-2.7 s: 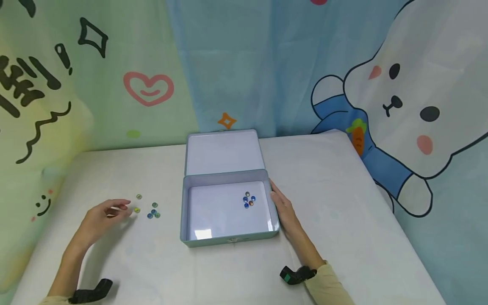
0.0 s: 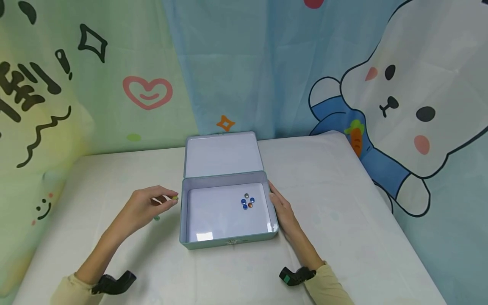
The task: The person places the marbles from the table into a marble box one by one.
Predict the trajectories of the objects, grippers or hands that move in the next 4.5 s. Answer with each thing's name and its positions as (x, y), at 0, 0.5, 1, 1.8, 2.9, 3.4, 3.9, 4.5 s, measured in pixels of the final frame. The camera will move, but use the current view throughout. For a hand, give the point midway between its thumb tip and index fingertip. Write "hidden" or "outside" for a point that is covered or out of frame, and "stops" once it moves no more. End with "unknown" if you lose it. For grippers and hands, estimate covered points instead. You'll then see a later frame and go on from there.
yellow-green glass marble: (175, 198) (208, 196) hidden hidden (239, 206) stops
left hand: (184, 200) (217, 199) (239, 200) (239, 201) (162, 176) (148, 196) (149, 199) (151, 194)

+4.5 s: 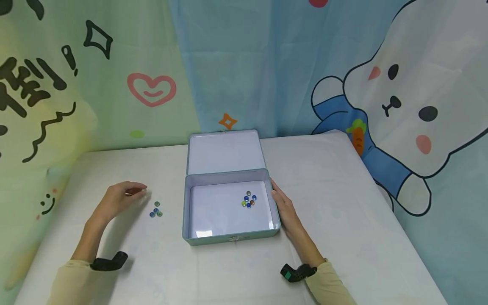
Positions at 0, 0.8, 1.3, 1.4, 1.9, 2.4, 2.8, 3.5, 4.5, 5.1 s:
pale yellow glass marble: (144, 191) (181, 175) (230, 173) (237, 174) (245, 187) hidden hidden (241, 197) stops
left hand: (154, 190) (190, 176) (236, 174) (244, 176) (253, 187) (248, 192) (247, 194) (246, 183) (156, 209) (160, 212)

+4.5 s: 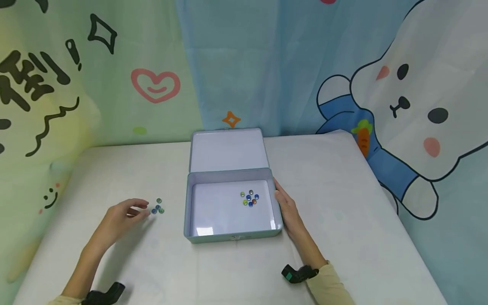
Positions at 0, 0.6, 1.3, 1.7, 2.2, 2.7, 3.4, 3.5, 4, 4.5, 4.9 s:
dark blue glass marble: (154, 211) (154, 210) (151, 209) (151, 199) (190, 181) (228, 175) (244, 183) (244, 184) (247, 189) stops
left hand: (158, 206) (162, 209) (158, 208) (161, 198) (198, 183) (235, 179) (250, 185) (252, 185) (253, 189) (252, 190) (240, 174)

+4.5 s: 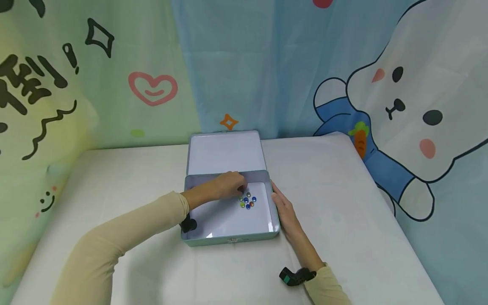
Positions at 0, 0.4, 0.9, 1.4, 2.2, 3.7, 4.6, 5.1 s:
light blue glass marble: (155, 210) (155, 210) (155, 210) (155, 210) (150, 201) (263, 187) (264, 190) (264, 191)
left hand: (249, 192) (237, 176) (167, 186) (162, 209) (160, 200) (268, 188) (270, 192) (263, 175)

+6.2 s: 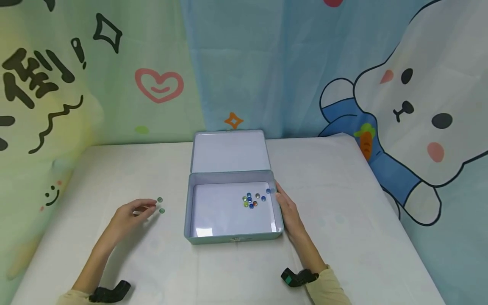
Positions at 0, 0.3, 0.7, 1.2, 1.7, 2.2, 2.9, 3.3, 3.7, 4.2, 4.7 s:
green glass marble: (162, 210) (162, 210) (162, 210) (163, 210) (164, 198) (186, 191) (254, 180) (263, 187) (262, 191) stops
left hand: (164, 204) (170, 209) (171, 210) (170, 209) (173, 198) (195, 191) (260, 181) (271, 187) (270, 189) (271, 187) (216, 164)

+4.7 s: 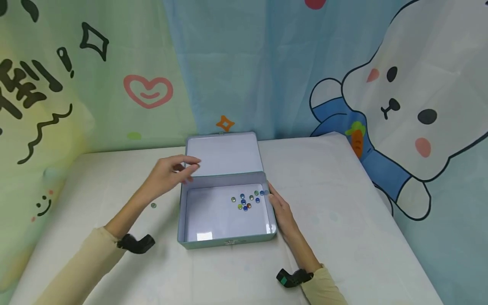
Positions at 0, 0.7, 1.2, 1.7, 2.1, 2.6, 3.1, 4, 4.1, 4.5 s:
green glass marble: (153, 205) (153, 205) (154, 205) (154, 205) (153, 200) (188, 183) (245, 184) (259, 193) (258, 193) hidden
left hand: (207, 168) (158, 201) (164, 204) (164, 204) (164, 198) (198, 185) (252, 186) (267, 192) stops

